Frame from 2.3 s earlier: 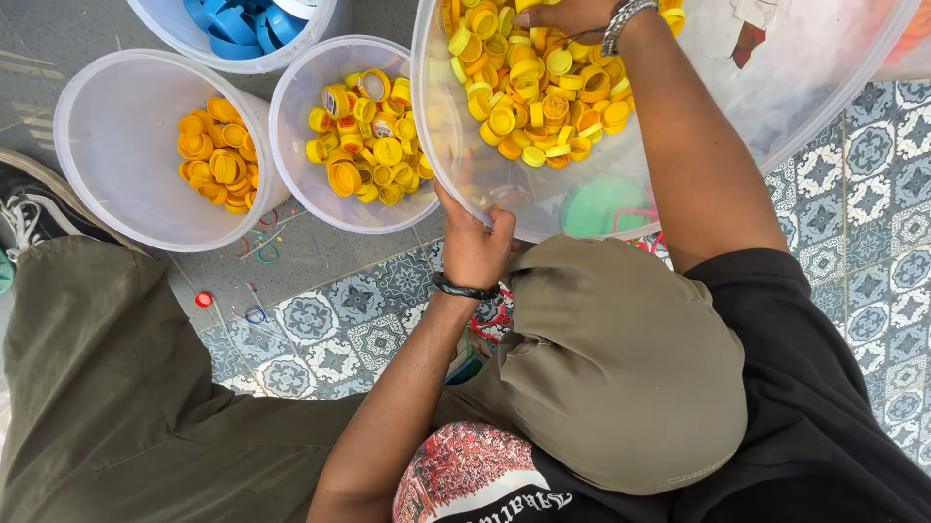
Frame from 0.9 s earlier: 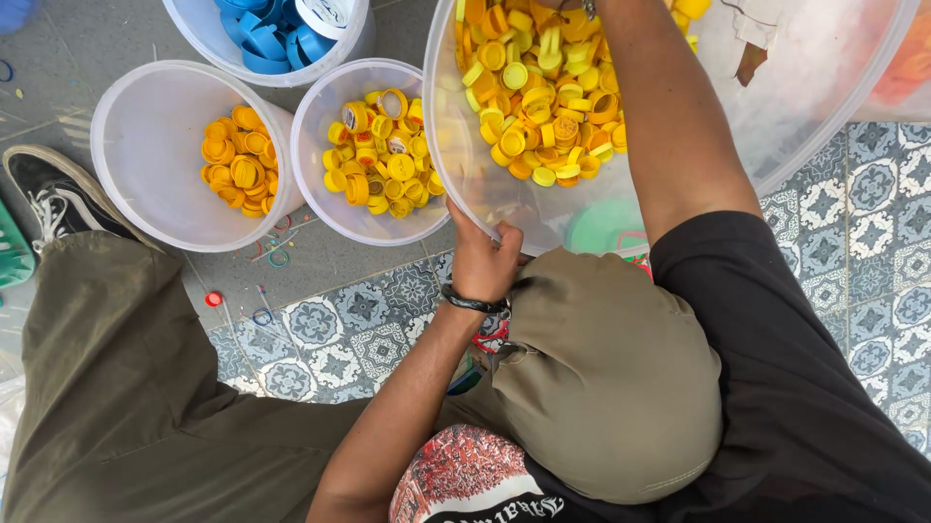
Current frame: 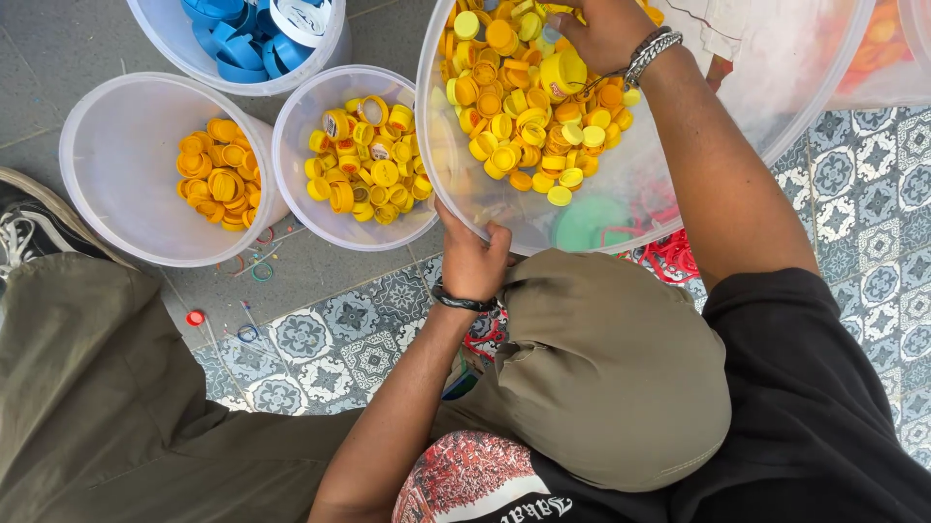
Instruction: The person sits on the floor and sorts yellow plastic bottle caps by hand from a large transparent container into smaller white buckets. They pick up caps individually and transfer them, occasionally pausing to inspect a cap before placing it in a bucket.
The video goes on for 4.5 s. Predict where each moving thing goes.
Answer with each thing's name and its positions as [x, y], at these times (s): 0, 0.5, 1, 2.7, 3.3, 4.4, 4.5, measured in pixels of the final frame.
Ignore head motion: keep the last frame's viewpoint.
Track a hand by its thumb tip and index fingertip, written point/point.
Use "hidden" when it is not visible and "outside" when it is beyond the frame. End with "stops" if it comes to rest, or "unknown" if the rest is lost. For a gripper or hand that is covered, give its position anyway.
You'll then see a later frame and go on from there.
large transparent container: [633, 102] [641, 92] [645, 89] [639, 85] [628, 84] [646, 88] [641, 84]
right hand: [547, 29]/[554, 13] [477, 73]/[470, 42] [477, 81]/[466, 42] unknown

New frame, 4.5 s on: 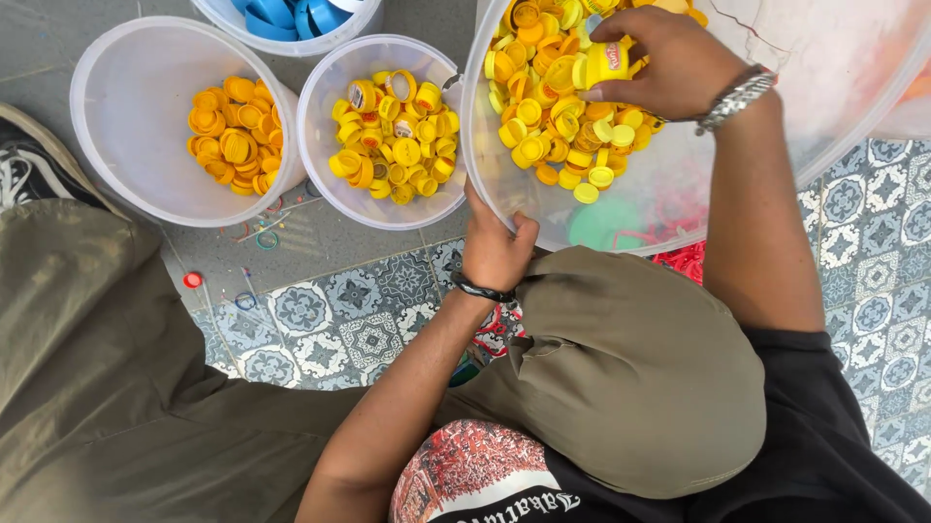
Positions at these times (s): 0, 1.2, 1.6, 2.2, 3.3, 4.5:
large transparent container: [691, 99] [688, 114] [687, 113] [687, 109] [693, 111] [576, 152]
small yellow Play-Doh tub: [604, 64] [420, 150] stops
yellow bottle cap: hidden hidden hidden hidden [349, 215] [107, 140]
yellow bottle cap with red mark: hidden hidden hidden hidden [340, 145] [409, 126]
left hand: [523, 216]/[477, 163] [524, 216]/[474, 165] [524, 216]/[474, 165] [523, 217]/[472, 164] [534, 222]/[513, 182] [101, 206]/[86, 193]
right hand: [604, 105]/[604, 42] [589, 85]/[588, 59] [555, 107]/[539, 76] [545, 111]/[540, 88] [490, 200]/[425, 150] [509, 176]/[506, 153]

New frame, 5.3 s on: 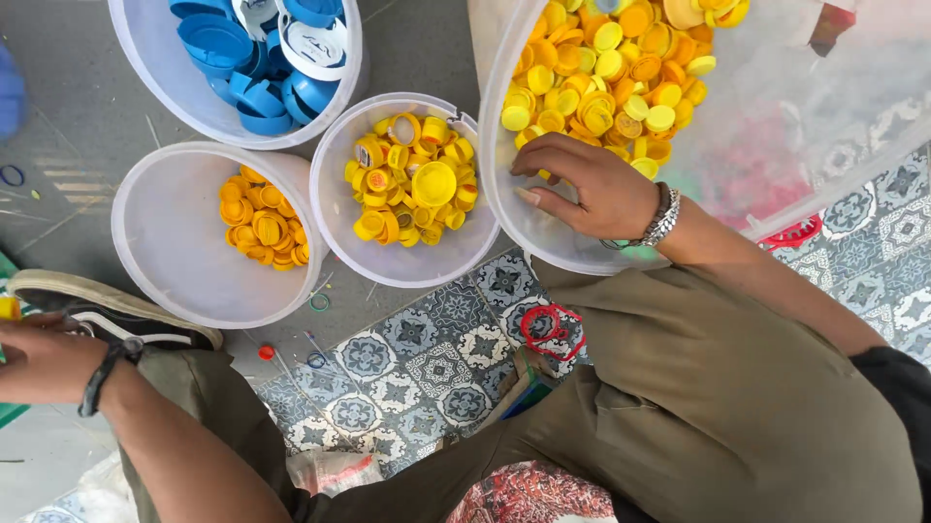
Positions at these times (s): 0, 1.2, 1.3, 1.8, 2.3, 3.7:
large transparent container: [713, 116] [671, 69] [668, 68] [649, 55] [661, 74] [682, 129]
left hand: [8, 313]/[29, 317] [464, 149]/[435, 90] [462, 151]/[430, 94] [452, 152]/[409, 106] [455, 153]/[413, 107] [463, 154]/[433, 96]
right hand: [531, 199]/[517, 173] outside outside outside [521, 28]/outside [581, 145]/[588, 119]

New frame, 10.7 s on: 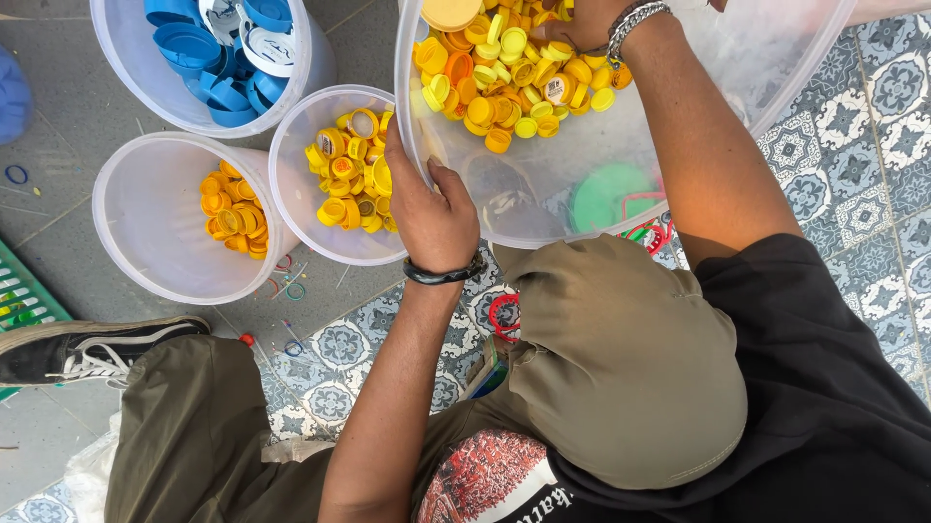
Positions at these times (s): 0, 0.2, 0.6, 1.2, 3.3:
right hand: [539, 34]/[558, 10] [537, 44]/[554, 15] [510, 63]/[525, 34] [480, 134]/[464, 112] unknown

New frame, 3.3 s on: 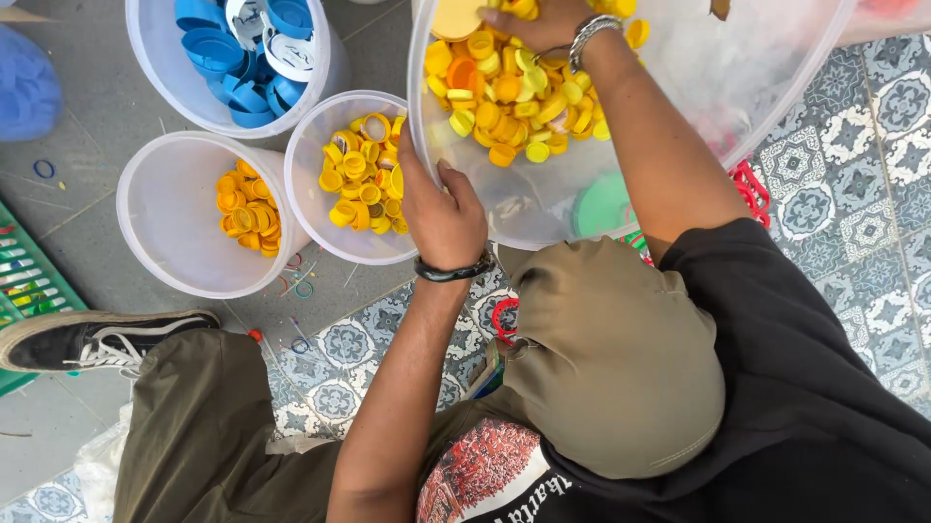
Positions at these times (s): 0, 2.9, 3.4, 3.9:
large transparent container: [623, 94] [609, 103] [620, 112] [609, 118]

